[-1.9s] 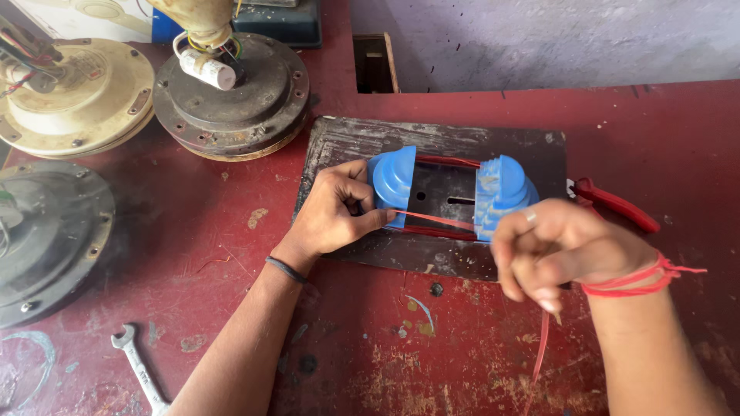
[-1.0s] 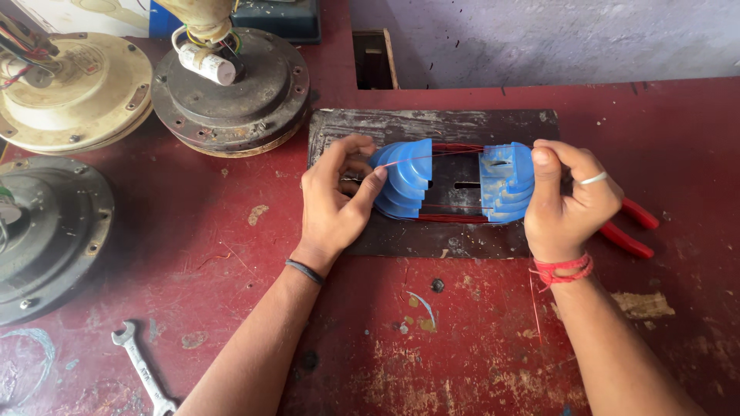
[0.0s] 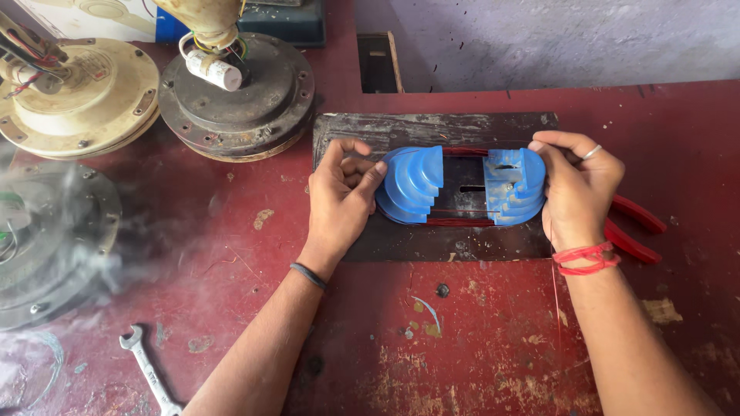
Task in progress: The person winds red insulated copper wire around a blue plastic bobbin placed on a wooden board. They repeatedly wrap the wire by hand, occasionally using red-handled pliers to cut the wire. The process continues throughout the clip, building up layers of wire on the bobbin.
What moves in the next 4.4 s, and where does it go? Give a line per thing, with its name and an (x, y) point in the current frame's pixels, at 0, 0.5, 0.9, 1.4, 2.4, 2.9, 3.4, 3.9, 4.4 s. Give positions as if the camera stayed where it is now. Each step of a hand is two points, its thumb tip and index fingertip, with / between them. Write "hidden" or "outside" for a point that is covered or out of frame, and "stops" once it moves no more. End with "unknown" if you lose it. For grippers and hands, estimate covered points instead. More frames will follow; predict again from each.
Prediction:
red copper wire: (474, 149) (465, 147) (460, 150) (462, 149) (537, 161) (539, 159) (541, 172) (492, 222) (393, 269)
left hand: (380, 167)/(367, 154) (379, 162)/(377, 157) (377, 154)/(373, 151) (379, 152)/(366, 151) (443, 232)/(421, 141) (436, 227)/(420, 142) (439, 213)/(417, 140) (441, 214)/(413, 135) (430, 234)/(417, 136)
right hand: (536, 145)/(540, 136) (530, 140)/(533, 153) (525, 144)/(527, 158) (538, 156)/(530, 157) (541, 158)/(539, 159) (544, 156)/(542, 157) (546, 176)/(549, 171) (509, 243)/(516, 252) (389, 282)/(390, 269)

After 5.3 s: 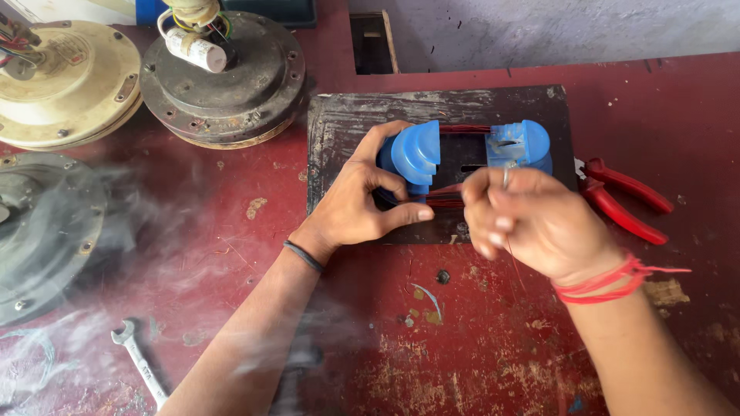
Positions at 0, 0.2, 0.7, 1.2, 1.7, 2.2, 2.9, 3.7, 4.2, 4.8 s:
red copper wire: (451, 190) (482, 200) (476, 149) (478, 130) (483, 137) (479, 136) (548, 134) (548, 169) (540, 191) (506, 209)
left hand: (425, 218)/(405, 211) (421, 191)/(411, 200) (382, 138)/(401, 157) (387, 142)/(384, 149) (398, 157)/(397, 163) (380, 146)/(382, 145) (431, 216)/(411, 130) (433, 206)/(408, 129) (434, 204)/(405, 130) (431, 204)/(396, 140)
right hand: (500, 196)/(474, 202) (670, 262)/(563, 251) (550, 138)/(552, 131) (572, 115)/(577, 117) (552, 129)/(554, 128) (553, 131)/(555, 128) (549, 133)/(548, 142) (553, 170)/(556, 175) (552, 187)/(556, 187) (520, 211)/(538, 231)

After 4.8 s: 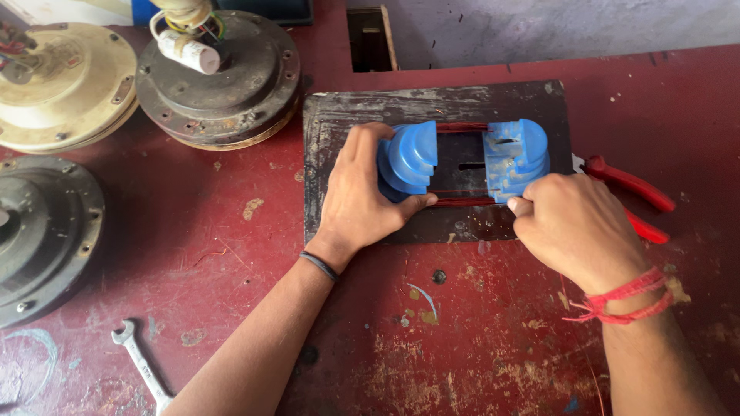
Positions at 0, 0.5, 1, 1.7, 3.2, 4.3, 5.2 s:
blue stepped bobbin on dark wooden board: (460, 163) (464, 153) (466, 151) (477, 145) (470, 131) (464, 132) (451, 125)
red copper wire: (506, 202) (505, 190) (449, 194) (414, 213) (411, 209) (503, 132) (465, 82)
left hand: (429, 197)/(392, 133) (421, 182)/(392, 187) (407, 205)/(442, 191) (381, 168)/(367, 105) (388, 186)/(409, 174) (416, 175)/(406, 186) (380, 147)/(405, 177)
right hand: (520, 204)/(538, 225) (521, 191)/(533, 206) (448, 216)/(460, 227) (420, 220)/(414, 212) (415, 213)/(418, 212) (658, 122)/(622, 128) (531, 38)/(532, 36)

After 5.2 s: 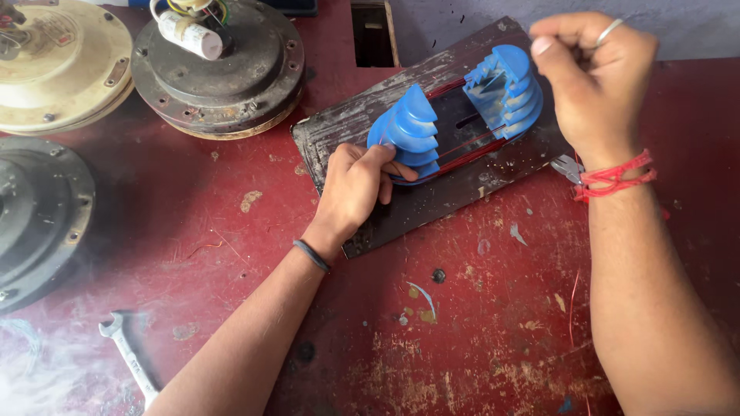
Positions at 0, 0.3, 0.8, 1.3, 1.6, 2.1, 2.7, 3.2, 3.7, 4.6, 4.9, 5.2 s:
blue stepped bobbin on dark wooden board: (458, 125) (460, 119) (468, 132) (467, 139) (471, 136) (471, 149) (472, 147) stops
red copper wire: (474, 83) (474, 78) (475, 96) (474, 103) (543, 81) (555, 135) (542, 169) (498, 188) (426, 216) (491, 215) (517, 157) (513, 144)
left hand: (387, 144)/(409, 175) (395, 149)/(407, 157) (376, 140)/(383, 165) (381, 144)/(368, 146) (419, 184)/(401, 101) (437, 192)/(403, 106) (438, 194)/(402, 108) (440, 192)/(402, 106) (392, 188)/(396, 163) (411, 212)/(399, 210) (429, 186)/(389, 207) (413, 178)/(395, 191)
right hand: (541, 43)/(542, 41) (541, 35)/(535, 44) (525, 58)/(521, 68) (525, 73)/(528, 77) (545, 78)/(549, 80) (556, 131)/(552, 135) (552, 164)/(548, 166) (504, 191)/(510, 205) (423, 236)/(445, 205) (573, 253)/(555, 254) (697, 145)/(652, 153) (725, 133)/(695, 155)

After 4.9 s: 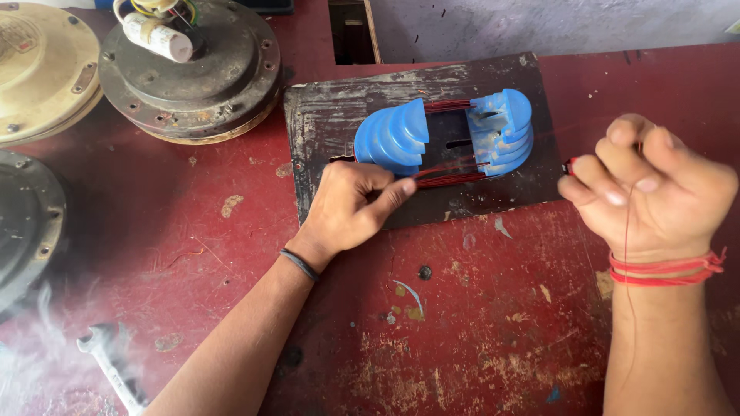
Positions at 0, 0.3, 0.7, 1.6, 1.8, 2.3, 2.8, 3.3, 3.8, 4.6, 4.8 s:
red copper wire: (497, 153) (492, 138) (493, 117) (459, 101) (457, 103) (534, 103) (536, 126) (546, 145) (551, 153) (576, 124) (562, 130)
left hand: (410, 184)/(370, 208) (394, 177)/(376, 191) (389, 157)/(379, 193) (361, 118)/(368, 166) (365, 115)/(368, 162) (360, 129)/(353, 133) (418, 187)/(387, 107) stops
right hand: (672, 136)/(629, 145) (699, 123)/(671, 145) (623, 114)/(601, 126) (518, 79)/(523, 84) (516, 83)/(520, 90) (533, 101)/(537, 103) (543, 121)/(547, 126) (558, 139)/(563, 146) (562, 149)/(565, 155) (591, 123)/(595, 137) (574, 126)/(579, 138)

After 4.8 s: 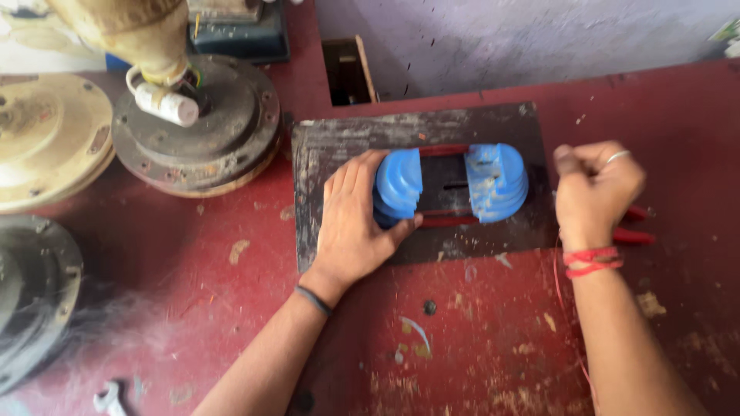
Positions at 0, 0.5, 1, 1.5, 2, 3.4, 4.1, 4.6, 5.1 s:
red copper wire: (555, 153) (554, 159) (535, 173) (504, 237) (480, 249) (456, 222) (381, 229) (448, 167) (415, 138)
left hand: (417, 220)/(386, 153) (416, 219)/(384, 149) (410, 222)/(375, 155) (403, 221)/(364, 152) (399, 228)/(354, 164) (412, 239)/(401, 246) (366, 223)/(360, 191) (363, 217)/(356, 196) (357, 205)/(345, 189)
right hand: (566, 148)/(572, 160) (565, 154)/(570, 166) (546, 166)/(548, 177) (507, 239)/(513, 247) (485, 254)/(483, 227) (527, 213)/(522, 215) (417, 222)/(397, 252) (522, 141)/(507, 149) (456, 97)/(465, 92)

